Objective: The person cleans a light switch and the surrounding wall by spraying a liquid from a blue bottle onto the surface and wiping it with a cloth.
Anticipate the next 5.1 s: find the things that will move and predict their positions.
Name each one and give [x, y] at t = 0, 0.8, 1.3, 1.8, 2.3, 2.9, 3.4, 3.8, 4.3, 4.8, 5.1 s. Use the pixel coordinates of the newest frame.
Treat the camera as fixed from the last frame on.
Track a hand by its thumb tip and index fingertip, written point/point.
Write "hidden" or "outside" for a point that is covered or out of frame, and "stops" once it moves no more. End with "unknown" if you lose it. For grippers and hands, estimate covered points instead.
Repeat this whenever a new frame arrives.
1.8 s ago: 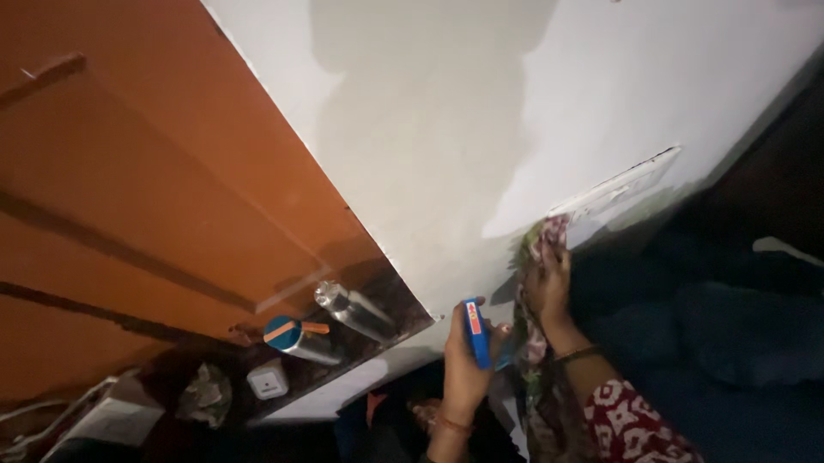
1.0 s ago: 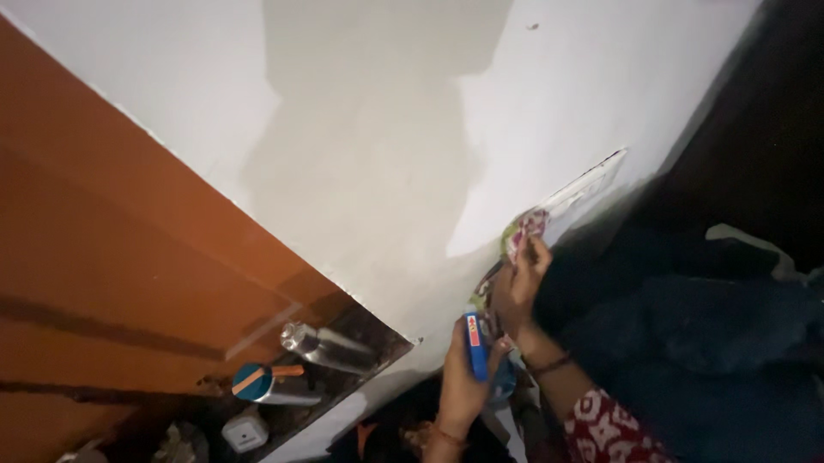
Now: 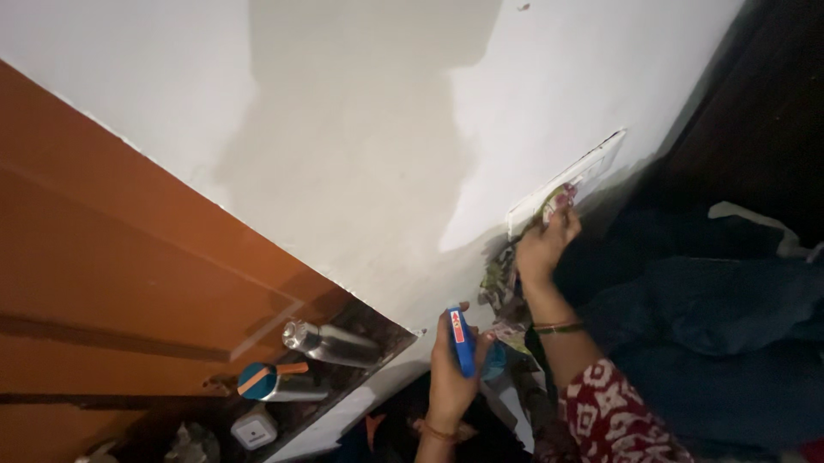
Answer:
blue spray bottle: [467, 354] [432, 382] [461, 393] outside outside outside outside outside outside outside outside
floral patterned cloth: [518, 251] [505, 282] [507, 292] [544, 392] outside outside outside outside outside outside outside
left hand: [490, 336]/[466, 307] [455, 365]/[432, 336] [485, 376]/[461, 345] outside/[450, 432] outside outside outside outside outside outside outside
right hand: [540, 220]/[564, 195] [556, 219]/[564, 213] [510, 271]/[513, 248] [591, 376]/[565, 350] outside/[527, 455] outside outside outside outside outside outside

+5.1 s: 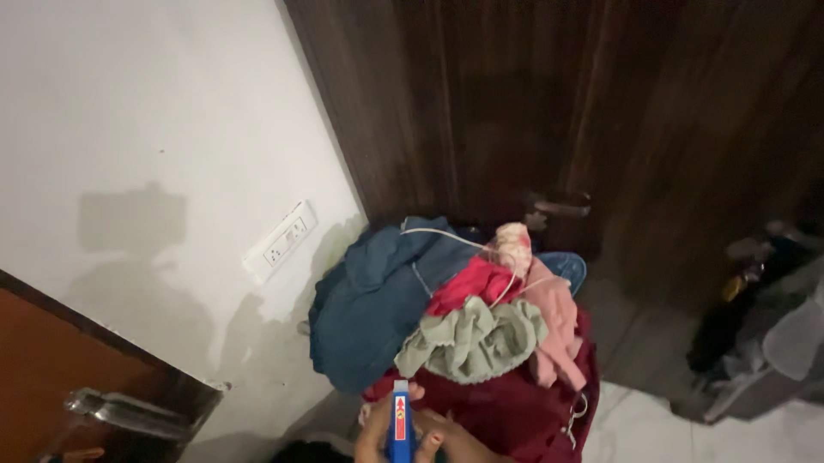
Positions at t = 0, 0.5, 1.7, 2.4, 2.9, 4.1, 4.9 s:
blue spray bottle: [402, 435] [419, 398] [216, 318] [312, 275] [314, 281] [312, 291] [287, 311]
floral patterned cloth: [368, 417] [427, 379] [282, 255] [374, 285] [371, 283] [368, 280] [310, 266]
left hand: [429, 416]/[404, 380] [438, 388]/[414, 358] [234, 293]/[204, 284] [316, 269]/[300, 264] [321, 279]/[301, 273] [319, 288]/[295, 277] [291, 299]/[272, 300]
right hand: [426, 446]/[407, 422] [441, 450]/[427, 392] [294, 199]/[284, 211] [380, 271]/[377, 265] [377, 264]/[374, 262] [378, 270]/[375, 259] [305, 277]/[311, 260]

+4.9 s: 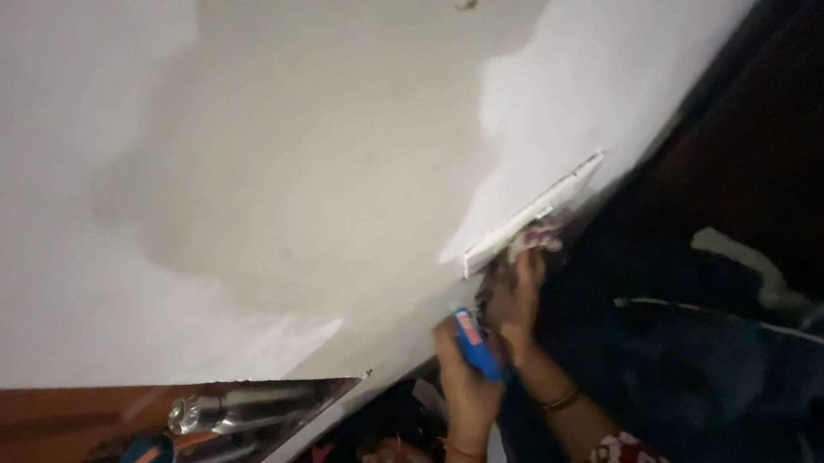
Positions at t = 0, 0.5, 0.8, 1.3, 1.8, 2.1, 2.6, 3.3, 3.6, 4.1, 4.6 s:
blue spray bottle: [479, 355] [462, 363] [476, 358] [472, 351] [477, 345] [478, 353] [467, 375] [458, 367] [458, 357] [452, 354] [463, 356]
floral patterned cloth: [521, 255] [503, 259] [535, 252] [531, 247] [553, 261] [535, 263] [557, 243] [493, 250] [518, 292] [498, 280] [514, 241]
left hand: [492, 335]/[459, 314] [474, 348]/[447, 321] [487, 344]/[463, 317] [478, 337]/[457, 311] [486, 335]/[468, 310] [487, 341]/[464, 309] [482, 362]/[458, 332] [473, 357]/[445, 322] [469, 350]/[452, 317] [460, 350]/[440, 313] [474, 349]/[449, 317]
right hand: [507, 269]/[527, 244] [485, 286]/[504, 258] [541, 226]/[554, 202] [521, 235]/[542, 213] [580, 231]/[573, 210] [545, 230]/[542, 215] [584, 196]/[579, 187] [478, 279]/[491, 241] [556, 273]/[533, 255] [532, 257]/[509, 242] [546, 201]/[555, 184]

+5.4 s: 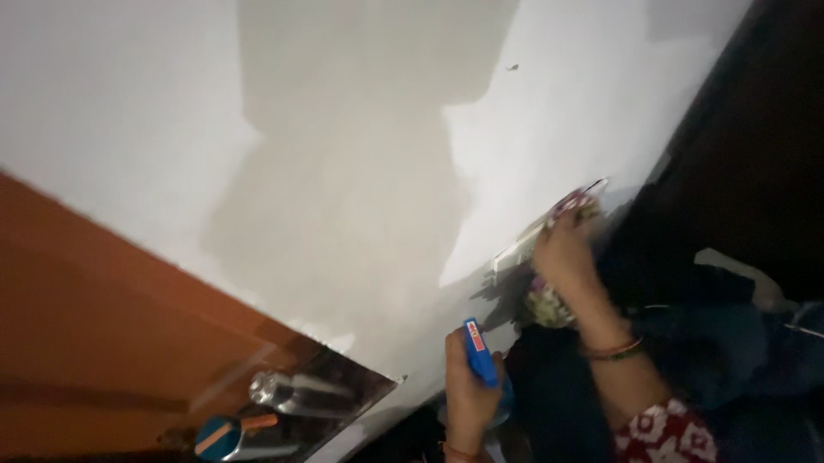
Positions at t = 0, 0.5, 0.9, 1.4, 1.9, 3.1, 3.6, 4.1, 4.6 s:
blue spray bottle: [484, 365] [433, 451] outside outside outside [489, 384] [476, 369] [470, 376] [471, 394]
floral patterned cloth: [551, 251] [500, 365] [505, 428] [530, 456] [539, 458] [537, 258] [535, 262] [514, 288] [533, 270]
left hand: [496, 356]/[472, 328] [454, 415]/[429, 404] outside/[428, 461] outside outside [499, 371]/[490, 348] [486, 354]/[477, 336] [482, 362]/[472, 342] [483, 372]/[474, 350]
right hand: [543, 229]/[574, 204] [525, 348]/[497, 316] [539, 411]/[504, 365] [555, 430]/[518, 389] [571, 425]/[541, 403] [526, 267]/[536, 248] [518, 279]/[525, 251] [498, 293]/[518, 265] [541, 265]/[535, 244]

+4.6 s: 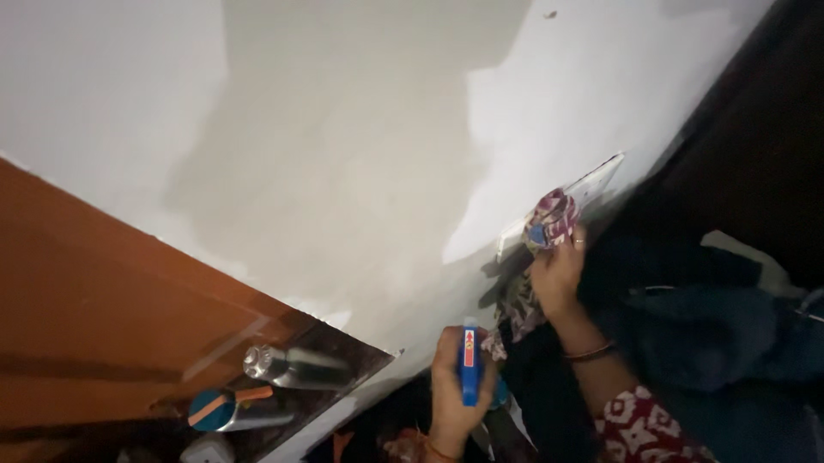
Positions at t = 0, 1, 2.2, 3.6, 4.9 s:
blue spray bottle: [471, 378] [480, 385] [497, 379] [463, 393] [475, 400]
floral patterned cloth: [538, 251] [551, 255] [520, 255] [518, 251] [545, 253]
left hand: [484, 356]/[476, 333] [498, 364]/[494, 337] [514, 363]/[507, 341] [476, 373]/[470, 345] [495, 383]/[491, 349]
right hand: [547, 246]/[541, 225] [553, 248]/[592, 234] [503, 273]/[504, 266] [498, 264]/[496, 256] [545, 233]/[554, 222]

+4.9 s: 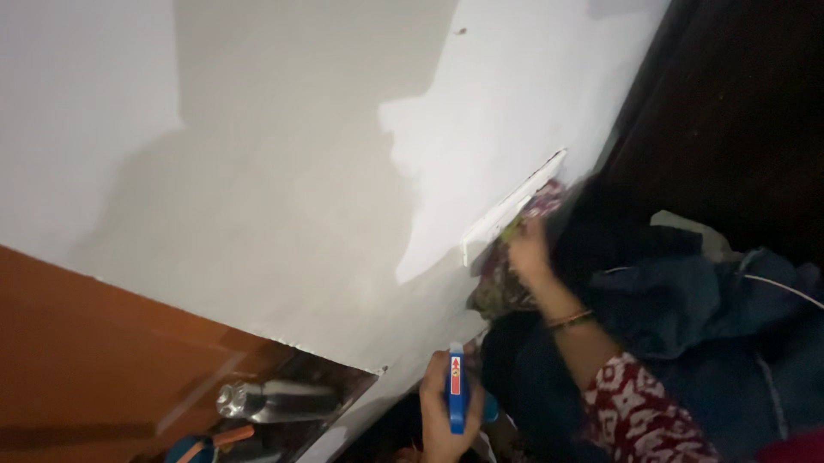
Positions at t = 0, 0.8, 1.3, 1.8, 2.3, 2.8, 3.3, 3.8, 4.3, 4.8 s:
blue spray bottle: [458, 401] outside outside outside [479, 448] [528, 307] [514, 312] [511, 329] [501, 341] [501, 329]
floral patterned cloth: [512, 251] [546, 412] [522, 456] outside [547, 417] [563, 391] [566, 388] [562, 385] [558, 382] [535, 357]
left hand: [475, 382]/[467, 349] [502, 450]/[480, 438] outside outside [496, 413]/[486, 399] [545, 284]/[537, 279] [527, 285]/[517, 288] [525, 300]/[512, 301] [512, 308]/[504, 309] [516, 297]/[503, 301]
right hand: [510, 232]/[517, 220] [588, 383]/[538, 374] outside/[521, 433] outside/[525, 456] [576, 404]/[552, 397] [599, 384]/[582, 379] [593, 382]/[578, 375] [590, 374]/[569, 376] [563, 364]/[553, 361] [531, 337]/[524, 328]

